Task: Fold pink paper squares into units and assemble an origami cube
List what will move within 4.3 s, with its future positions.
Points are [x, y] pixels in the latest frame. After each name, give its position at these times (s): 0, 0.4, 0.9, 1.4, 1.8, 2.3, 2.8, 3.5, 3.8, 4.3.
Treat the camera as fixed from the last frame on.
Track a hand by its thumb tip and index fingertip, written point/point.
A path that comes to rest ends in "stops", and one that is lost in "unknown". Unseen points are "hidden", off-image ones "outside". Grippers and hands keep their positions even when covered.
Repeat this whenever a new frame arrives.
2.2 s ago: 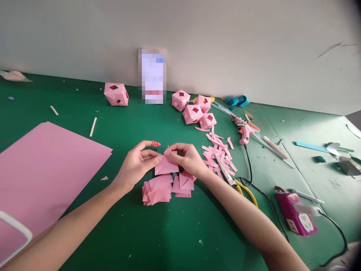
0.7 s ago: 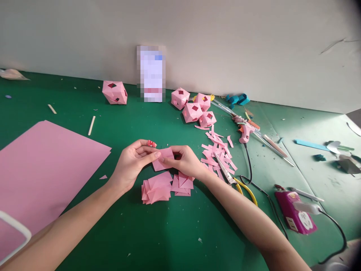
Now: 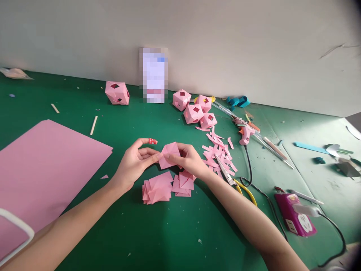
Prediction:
small folded pink paper square: [169, 155] [170, 160] [168, 161] [166, 160] [163, 158] [158, 162] stops
right hand: [165, 155]/[168, 158] [165, 153]/[166, 157] [167, 152]/[165, 156] [170, 144]/[163, 155] [170, 146]/[166, 151] [163, 164]/[164, 160] [163, 163]/[169, 160] [163, 161]/[167, 157] [164, 157]/[167, 156] [165, 152]/[167, 157]

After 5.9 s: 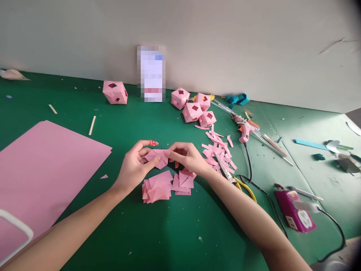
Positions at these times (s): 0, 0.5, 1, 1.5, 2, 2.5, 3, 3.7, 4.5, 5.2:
left hand: [164, 156]/[157, 145] [163, 156]/[157, 145] [162, 155]/[155, 144] [161, 155]/[154, 144] [159, 152]/[152, 143] [155, 149]/[149, 140] [157, 152]/[151, 144] [163, 158]/[159, 151] [164, 157]/[159, 149] [163, 158]/[157, 148]
right hand: [163, 154]/[167, 158] [165, 149]/[169, 158] [161, 155]/[168, 162] [161, 160]/[167, 165] [166, 153]/[169, 156] [168, 155]/[164, 153] [164, 164]/[165, 158] [162, 166]/[172, 163] [162, 167]/[173, 164] [164, 157]/[170, 158]

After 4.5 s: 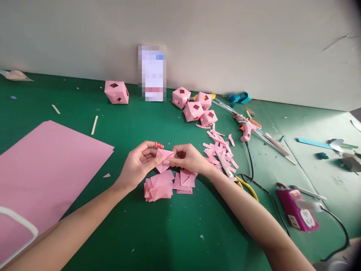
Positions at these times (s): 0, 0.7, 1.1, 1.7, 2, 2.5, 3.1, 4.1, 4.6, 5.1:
left hand: [165, 156]/[161, 148] [165, 157]/[158, 147] [163, 154]/[156, 146] [165, 157]/[159, 148] [165, 156]/[159, 147] [162, 155]/[156, 145] stops
right hand: [163, 165]/[175, 163] [166, 156]/[172, 157] [169, 148]/[170, 157] [164, 157]/[169, 159] [164, 157]/[170, 160] [163, 161]/[169, 164] [168, 148]/[172, 154] [164, 159]/[171, 161] [164, 159]/[170, 159] [168, 148]/[170, 157]

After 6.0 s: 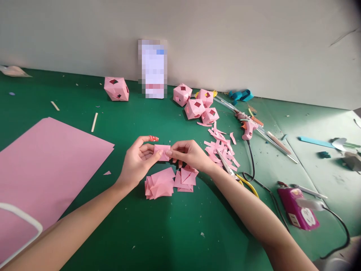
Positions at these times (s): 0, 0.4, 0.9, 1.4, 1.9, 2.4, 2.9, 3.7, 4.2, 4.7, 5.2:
small folded pink paper square: [162, 153] [163, 153] [163, 156] [163, 156] [160, 152] [159, 151] [159, 151] [158, 149] [157, 149] [155, 147] [155, 146]
left hand: [164, 151]/[157, 141] [164, 153]/[159, 146] [165, 155]/[159, 146] [164, 156]/[158, 143] [161, 151]/[154, 141] [161, 151]/[150, 138] [161, 150]/[148, 136] [159, 149]/[145, 133] [158, 148]/[145, 133] [156, 147]/[144, 134] [156, 146]/[143, 133]

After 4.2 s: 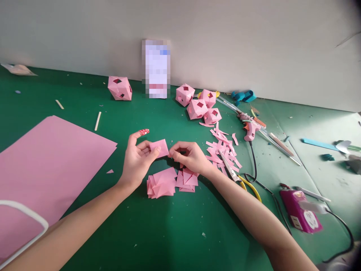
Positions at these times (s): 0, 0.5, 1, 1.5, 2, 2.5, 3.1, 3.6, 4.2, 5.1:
small folded pink paper square: [160, 148] [158, 147] [157, 146] [160, 148] [161, 150] [163, 153] [161, 149] [159, 152] [160, 152] [163, 158]
left hand: [161, 148]/[148, 133] [159, 147]/[147, 133] [159, 145]/[146, 133] [161, 148]/[149, 134] [165, 150]/[154, 136] [168, 153]/[159, 139] [165, 150]/[155, 137] [169, 152]/[159, 138] [168, 153]/[161, 139] [168, 150]/[162, 141]

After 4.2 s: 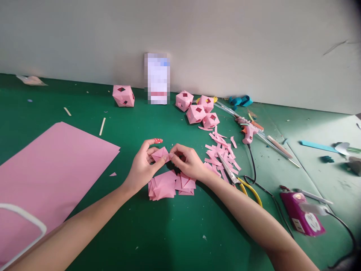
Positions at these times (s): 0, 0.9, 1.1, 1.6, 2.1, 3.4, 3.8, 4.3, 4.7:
small folded pink paper square: [161, 154] [164, 160] [165, 163] [166, 167] stops
right hand: [170, 155]/[172, 159] [170, 159]/[174, 163] [170, 158]/[174, 164] [170, 158]/[176, 165] [171, 162]/[177, 167] [171, 161]/[178, 169] [171, 164]/[179, 169] [170, 159]/[175, 167] [171, 157]/[174, 164]

